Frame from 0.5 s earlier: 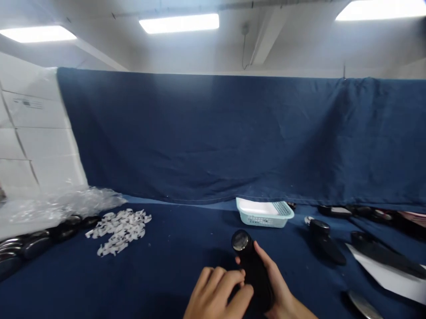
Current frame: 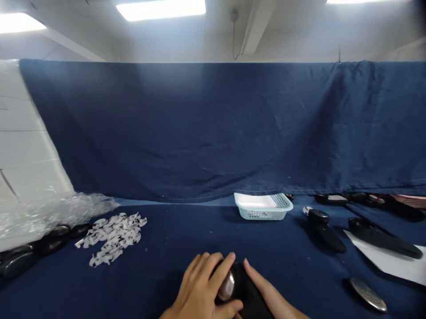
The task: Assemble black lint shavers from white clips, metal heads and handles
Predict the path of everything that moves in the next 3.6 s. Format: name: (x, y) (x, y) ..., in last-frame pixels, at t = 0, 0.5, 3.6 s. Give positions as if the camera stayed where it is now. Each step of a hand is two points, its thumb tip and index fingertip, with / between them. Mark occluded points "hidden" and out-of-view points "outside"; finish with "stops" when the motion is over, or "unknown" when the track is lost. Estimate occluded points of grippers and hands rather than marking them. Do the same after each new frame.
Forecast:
black lint shaver handle: (383, 237) (383, 237) (271, 224)
left hand: (238, 304)/(231, 258) (224, 281)/(225, 257) unknown
right hand: (249, 258)/(234, 285) (237, 261)/(223, 300) (247, 194)/(246, 196)

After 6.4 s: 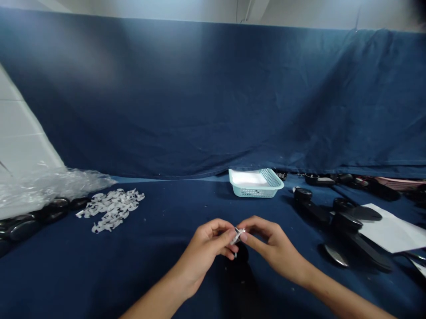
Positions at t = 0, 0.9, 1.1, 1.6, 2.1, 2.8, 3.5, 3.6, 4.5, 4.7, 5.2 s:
black lint shaver handle: (241, 275) (241, 275) (241, 275) (241, 275) (237, 285) (245, 267) (239, 281) (238, 281) (235, 286) (235, 289) (207, 300)
small white clip: (237, 236) (235, 248) (236, 249) (237, 251) (234, 251) (237, 246) (238, 251) (238, 250) hidden hidden hidden
round metal shaver head: (336, 255) (336, 255) (336, 255) (336, 255) (336, 255) (333, 246) (289, 229) (257, 234) (238, 251) (240, 256) (230, 290)
left hand: (235, 227)/(236, 232) (226, 245)/(233, 248) (226, 248)/(235, 251) (228, 248)/(237, 252) (236, 272)/(232, 235) (230, 261)/(238, 243) (232, 268)/(229, 234) (233, 269)/(227, 231) (236, 273)/(229, 230) (236, 277)/(228, 228) (214, 292)/(228, 256)
right hand: (241, 235)/(238, 233) (237, 239)/(246, 255) (239, 243)/(250, 255) (238, 245)/(233, 243) (239, 244)/(239, 250) (324, 240)/(323, 230) (287, 240)/(280, 227) (260, 245)/(248, 226) (250, 267)/(219, 256) (253, 272)/(220, 264) (243, 303)/(214, 281)

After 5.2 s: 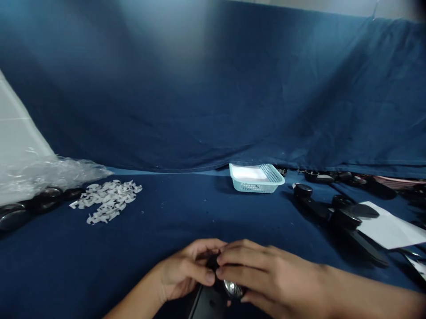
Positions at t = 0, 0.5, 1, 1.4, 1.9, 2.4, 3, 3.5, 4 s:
black lint shaver handle: (212, 300) (201, 298) (218, 280) (218, 276) (221, 281) (218, 280) (203, 306) (219, 282) (221, 278)
round metal shaver head: (232, 286) (236, 272) (239, 260) (238, 255) (239, 258) (236, 257) (238, 280) (238, 257) (237, 252)
left hand: (215, 288)/(230, 251) (225, 249)/(240, 262) (220, 240)/(230, 239) (223, 243)/(227, 239) (225, 243)/(232, 248) (223, 241)/(229, 241) (227, 250)/(245, 274) (225, 244)/(229, 242) (225, 244)/(227, 239)
right hand: (246, 300)/(216, 277) (252, 310)/(227, 308) (246, 284)/(229, 233) (238, 278)/(229, 239) (257, 264)/(240, 235) (239, 279)/(229, 242) (259, 306)/(237, 313) (239, 271)/(234, 247) (243, 246)/(237, 236)

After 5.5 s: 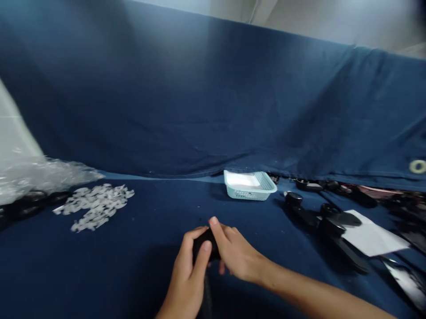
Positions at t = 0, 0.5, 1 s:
black lint shaver handle: (205, 266) (231, 265) (205, 263)
right hand: (216, 221)/(207, 227) (233, 238)/(228, 237) (245, 268)/(239, 237)

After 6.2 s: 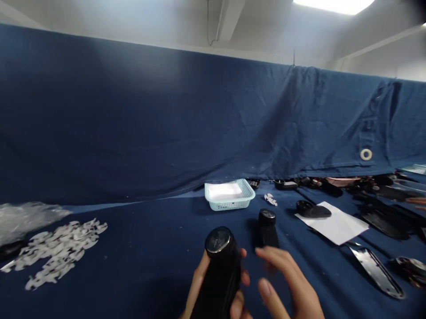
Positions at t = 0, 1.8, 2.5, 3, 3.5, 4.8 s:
black lint shaver: (218, 279) (202, 301) (201, 297) outside (192, 309) (200, 315)
round metal shaver head: (219, 241) (210, 267) (213, 263) (219, 263) (225, 262) (218, 283)
left hand: (215, 245)/(244, 254) (189, 272)/(215, 308) (189, 266)/(215, 301) (195, 318)/(201, 298) (185, 273)/(209, 296) (196, 273)/(218, 309)
right hand: (260, 284)/(253, 254) (205, 281)/(202, 260) (208, 289)/(201, 244) unknown

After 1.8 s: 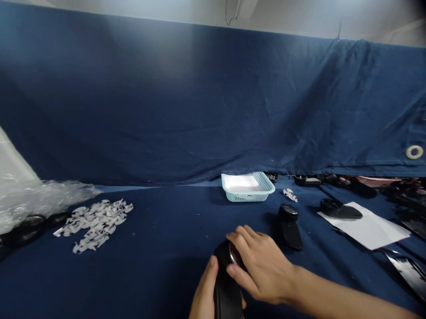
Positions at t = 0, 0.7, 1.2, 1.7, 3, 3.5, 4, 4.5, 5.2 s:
black lint shaver: (227, 285) (224, 281) (218, 305) (219, 291) (222, 296) (216, 266) (219, 281) (222, 273) (226, 280)
round metal shaver head: (234, 254) (238, 252) (245, 252) (254, 253) (244, 271) (236, 253) (236, 266) (245, 262) (236, 257)
left hand: (213, 256)/(239, 293) (211, 251)/(237, 286) (222, 300)/(225, 282) (211, 257)/(234, 281) (218, 258)/(240, 293) (213, 263)/(211, 244) (215, 252)/(234, 273) (225, 268)/(218, 248) (218, 262)/(222, 255)
right hand: (231, 268)/(226, 247) (233, 275)/(225, 232) unknown

